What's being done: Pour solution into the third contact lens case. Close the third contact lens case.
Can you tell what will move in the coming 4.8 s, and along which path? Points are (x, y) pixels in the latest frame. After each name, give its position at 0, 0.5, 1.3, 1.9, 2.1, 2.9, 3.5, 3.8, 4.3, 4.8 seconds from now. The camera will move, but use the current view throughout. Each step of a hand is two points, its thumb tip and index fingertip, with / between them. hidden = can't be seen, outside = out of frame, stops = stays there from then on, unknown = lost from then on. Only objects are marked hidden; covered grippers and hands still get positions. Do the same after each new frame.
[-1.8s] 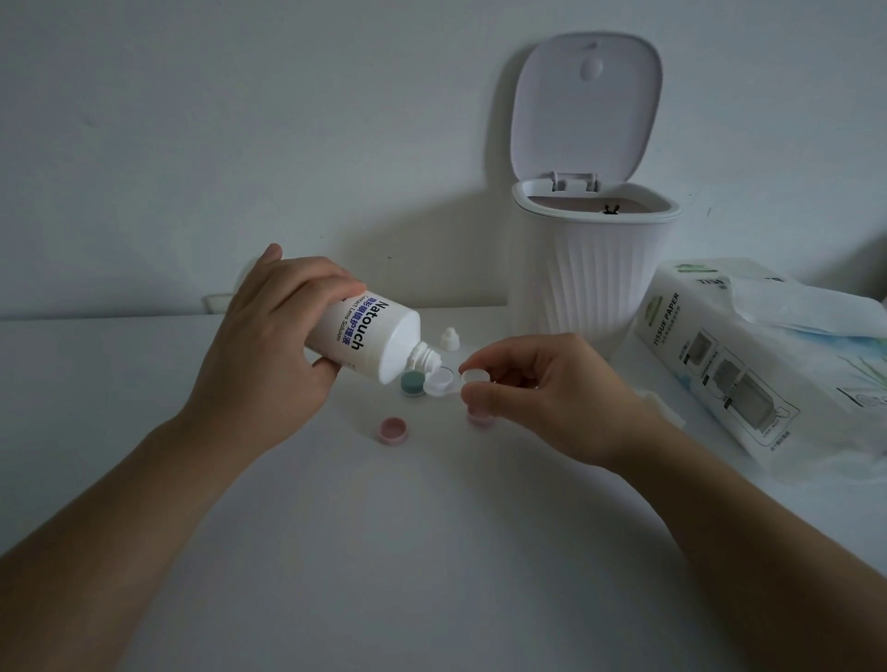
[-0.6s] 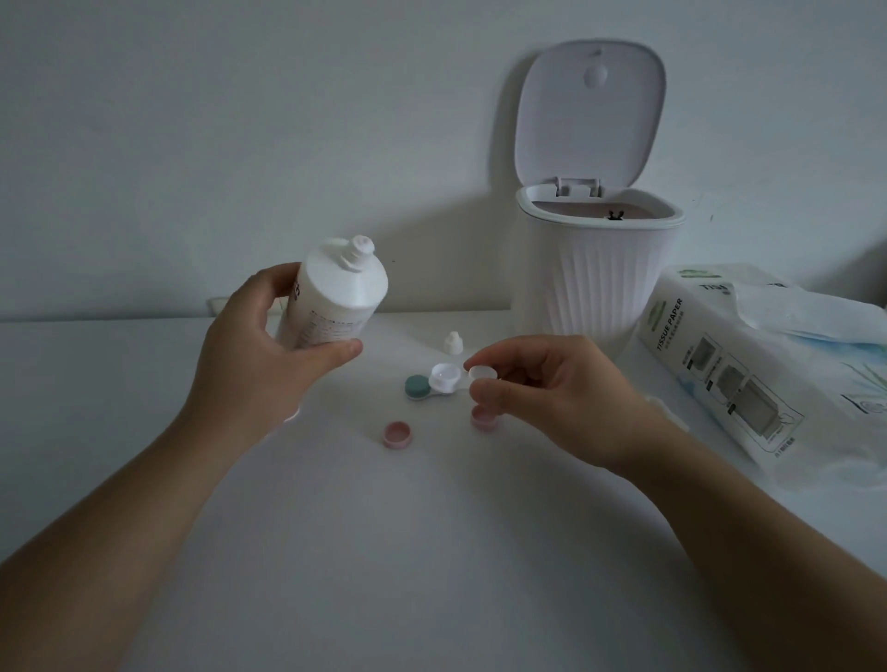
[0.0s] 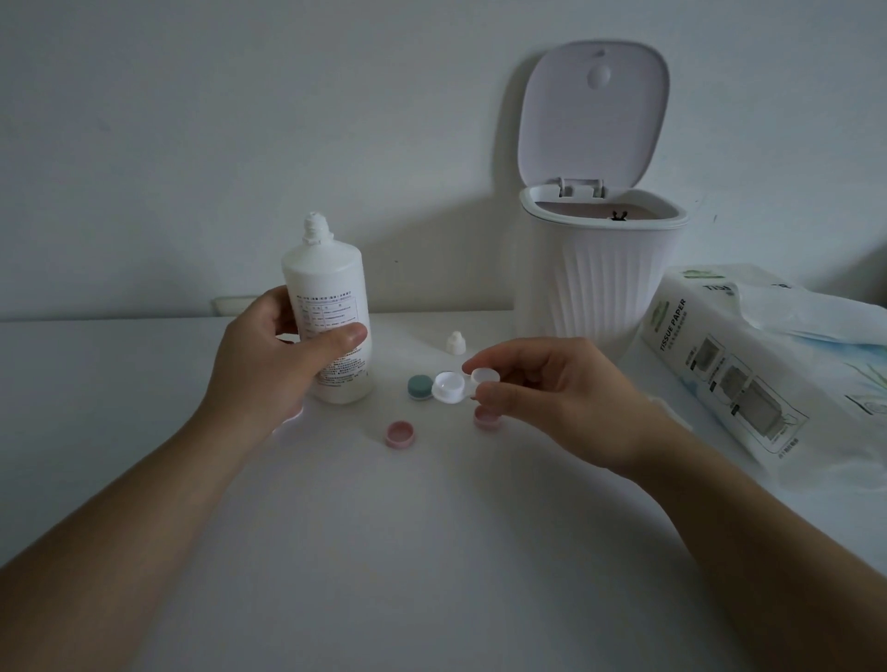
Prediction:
white base of pink lens case: (464, 384) (464, 382) (455, 391) (450, 396) (449, 397) (444, 398) (444, 400) (445, 403) (442, 393) (444, 396)
pink lens case cap: (488, 417) (488, 417) (488, 417) (488, 417) (488, 417) (486, 360) (464, 393) (468, 402) (461, 391) (464, 395)
left hand: (353, 325)/(331, 298) (335, 300)/(303, 254) (441, 418)/(443, 385) (440, 405)/(438, 393) (439, 407)/(438, 393) (435, 407)/(435, 391) (437, 407)/(441, 391) (441, 412)/(446, 396) (436, 405)/(441, 387) (437, 408)/(438, 387)
right hand: (480, 388)/(467, 369) (477, 385)/(467, 367) (473, 397)/(459, 376) (471, 418)/(483, 400) (470, 430)/(483, 417) (487, 371)/(503, 353) (465, 403)/(449, 377) (467, 414)/(451, 394) (470, 402)/(452, 372) (468, 413)/(455, 388)

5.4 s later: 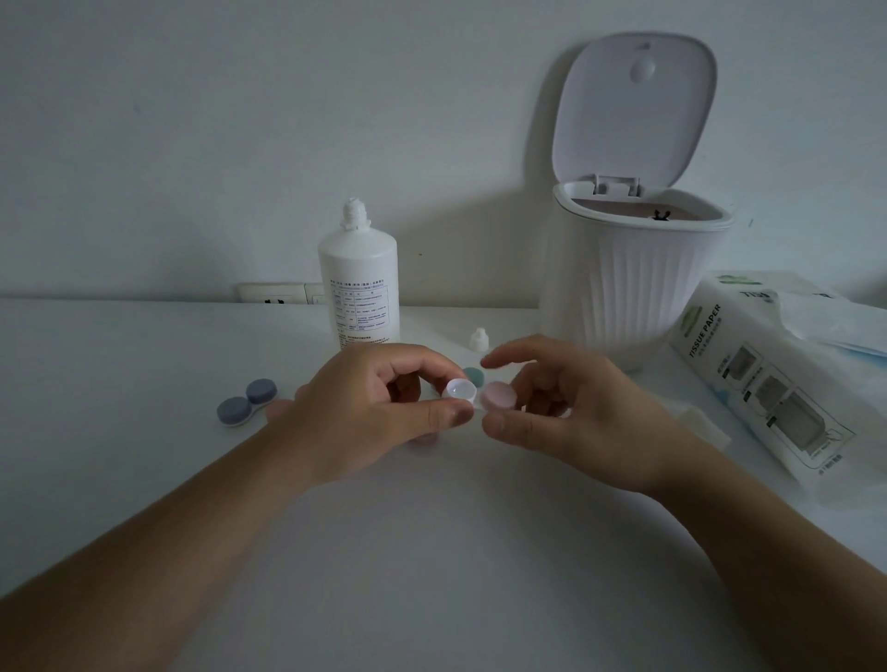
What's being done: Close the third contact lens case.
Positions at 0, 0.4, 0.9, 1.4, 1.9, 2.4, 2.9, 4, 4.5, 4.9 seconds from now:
pink lens case cap: (424, 439) (424, 439) (424, 439) (424, 433) (424, 427) (435, 434) (434, 381) (464, 389) stops
left hand: (469, 408)/(472, 387) (469, 412)/(473, 390) (468, 410)/(468, 388) (472, 442)/(464, 393) (440, 447)/(445, 423) (450, 444)/(456, 429) (443, 381)/(435, 380) (474, 407)/(459, 386) (473, 412)/(477, 381) (472, 402)/(460, 371)
right hand: (485, 420)/(488, 375) (484, 427)/(496, 395) (488, 414)/(483, 395) (495, 406)/(490, 389) (497, 407)/(491, 388) (495, 407)/(493, 388) (498, 405)/(495, 389) (492, 417)/(490, 399) stops

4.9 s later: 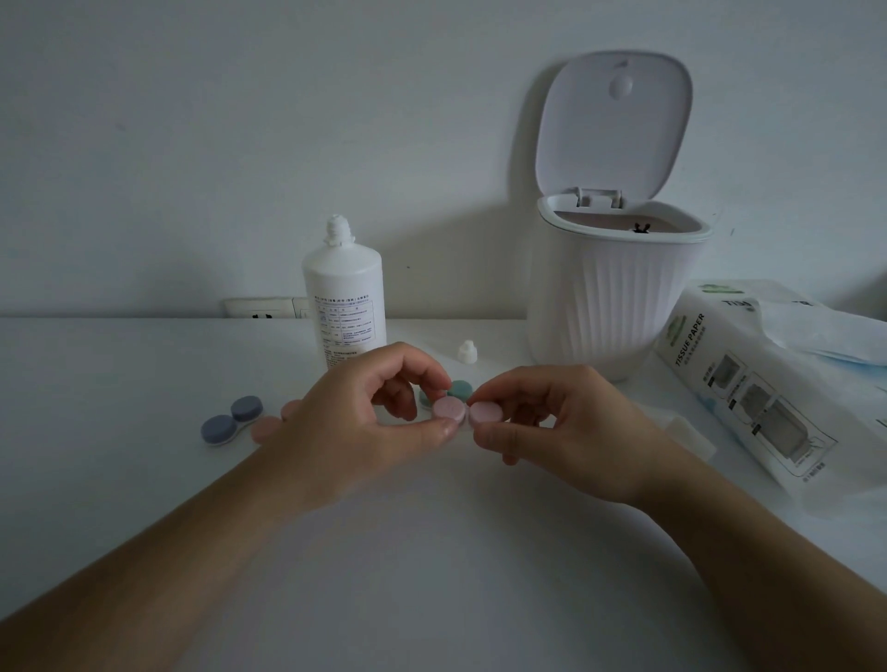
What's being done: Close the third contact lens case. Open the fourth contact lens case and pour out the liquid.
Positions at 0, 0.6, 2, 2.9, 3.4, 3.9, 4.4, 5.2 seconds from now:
white base of pink lens case: (467, 416) (467, 415) (467, 416) (462, 421) (452, 432) (384, 443) (329, 439) hidden
pink lens case cap: (485, 413) (485, 411) (485, 410) (480, 417) (470, 424) (399, 436) (342, 429) hidden
pink lens case cap: (449, 409) (447, 410) (448, 410) (444, 414) (435, 427) (367, 428) (308, 439) hidden
white base of green lens case: hidden hidden hidden hidden hidden (447, 402) (444, 403) (476, 428)
green lens case cap: (430, 394) (430, 394) (430, 394) (430, 394) (430, 394) (430, 394) (429, 393) (464, 412)
green lens case cap: (460, 389) (460, 389) (460, 389) (460, 389) (460, 389) (460, 389) (458, 390) (498, 409)
left hand: (457, 416)/(446, 385) (457, 418)/(439, 398) (455, 424)/(466, 393) (457, 430)/(453, 407) (447, 441)/(446, 417) (378, 440)/(374, 430) (330, 447)/(312, 447) (490, 438)/(484, 413)
right hand: (481, 432)/(474, 412) (481, 431)/(476, 414) (482, 428)/(474, 410) (476, 438)/(465, 416) (465, 441)/(457, 412) (471, 413)/(467, 382) (446, 398)/(459, 388) (480, 436)/(488, 423)

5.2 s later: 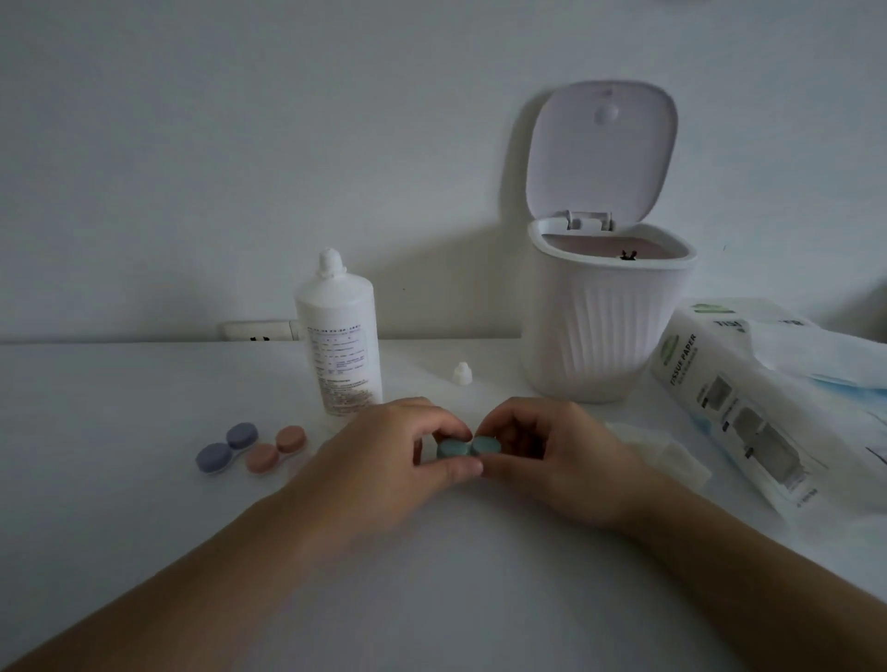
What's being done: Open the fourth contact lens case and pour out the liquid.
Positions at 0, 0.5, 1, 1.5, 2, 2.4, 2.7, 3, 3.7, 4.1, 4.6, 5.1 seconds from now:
white base of green lens case: (468, 454) (469, 466) (469, 480) (481, 488) (479, 487) (480, 490) (481, 490) (483, 484) (482, 481) (481, 491) stops
green lens case cap: (452, 448) (448, 460) (449, 470) (460, 481) (458, 477) (458, 480) (457, 483) (459, 478) (458, 476) (457, 487) stops
green lens case cap: (485, 445) (482, 459) (484, 473) (496, 480) (492, 478) (494, 480) (500, 476) (509, 428) stops
left hand: (483, 465)/(477, 438) (467, 477)/(463, 456) (464, 489)/(467, 466) (480, 506)/(476, 462) (476, 500)/(470, 467) (478, 503)/(474, 458) (479, 509)/(476, 462) (478, 500)/(474, 459) (482, 499)/(478, 458) (478, 510)/(479, 473) (478, 503)/(480, 472) (479, 490)/(472, 473)
right hand: (474, 463)/(481, 449) (477, 477)/(485, 460) (480, 493)/(480, 475) (492, 498)/(483, 466) (501, 508)/(476, 461) (489, 510)/(474, 460) (499, 493)/(488, 474) (508, 444)/(492, 426) (503, 454)/(486, 426) (493, 513)/(486, 483) (490, 505)/(487, 485) (490, 503)/(497, 486)

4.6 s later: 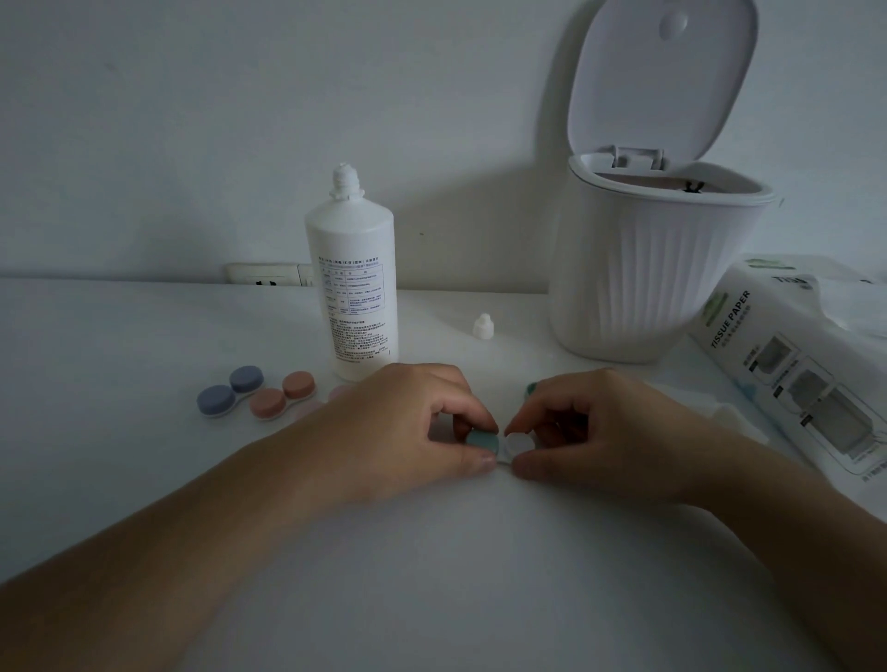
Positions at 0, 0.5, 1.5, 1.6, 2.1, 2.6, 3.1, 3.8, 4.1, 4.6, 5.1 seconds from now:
green lens case cap: (481, 442) (481, 440) (486, 440) (486, 441) (486, 442) (484, 441) (485, 440) (470, 380) (449, 399) (450, 407) (450, 407)
left hand: (502, 460)/(503, 429) (502, 447)/(494, 429) (538, 478)/(496, 404) (527, 476)/(521, 399) (503, 471)/(521, 418) (479, 462)/(516, 416) (509, 468)/(522, 408) (499, 390)/(497, 385) (474, 407)/(453, 392) (474, 402)/(490, 367) (512, 458)/(507, 419)

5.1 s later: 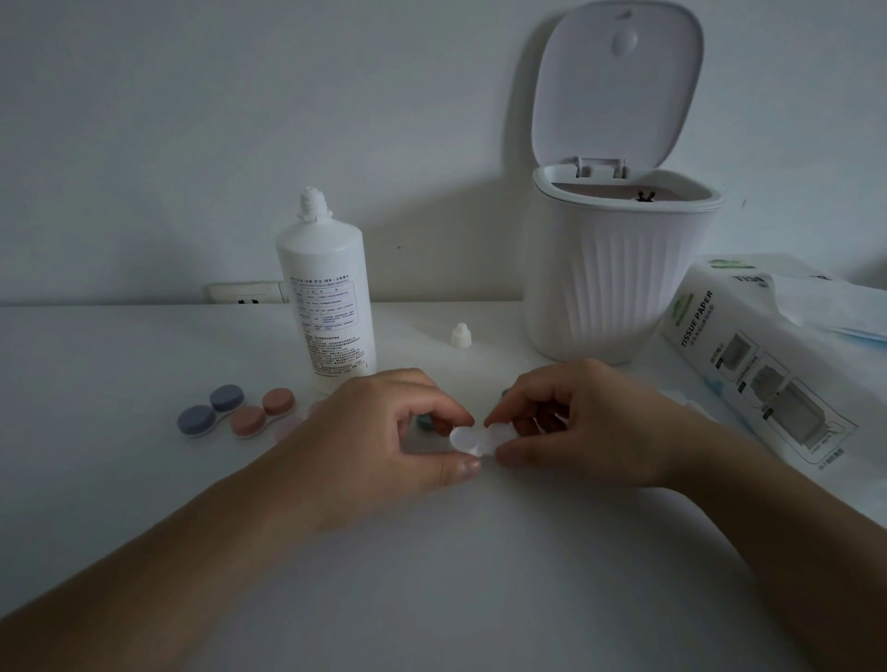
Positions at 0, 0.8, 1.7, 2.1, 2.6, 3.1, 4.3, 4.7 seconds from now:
white base of green lens case: (481, 439) (477, 426) (496, 360) (537, 196) (569, 146) (596, 164) hidden hidden
crumpled white tissue: (686, 407) (686, 407) (622, 402) (645, 383) (655, 385) (658, 386) (663, 391) (670, 392)
left hand: (482, 463)/(480, 426) (471, 448)/(465, 428) (492, 370)/(488, 359) (529, 206)/(521, 199) (555, 165)/(550, 144) (576, 145)/(585, 165) (555, 115)/(567, 146) (548, 129)/(568, 166)
right hand: (495, 454)/(492, 432) (633, 331)/(591, 330) (622, 391)/(619, 408) (622, 375)/(619, 385) (630, 376)/(628, 388) (636, 373)/(641, 395) (632, 379)/(656, 410) (634, 381)/(669, 417)

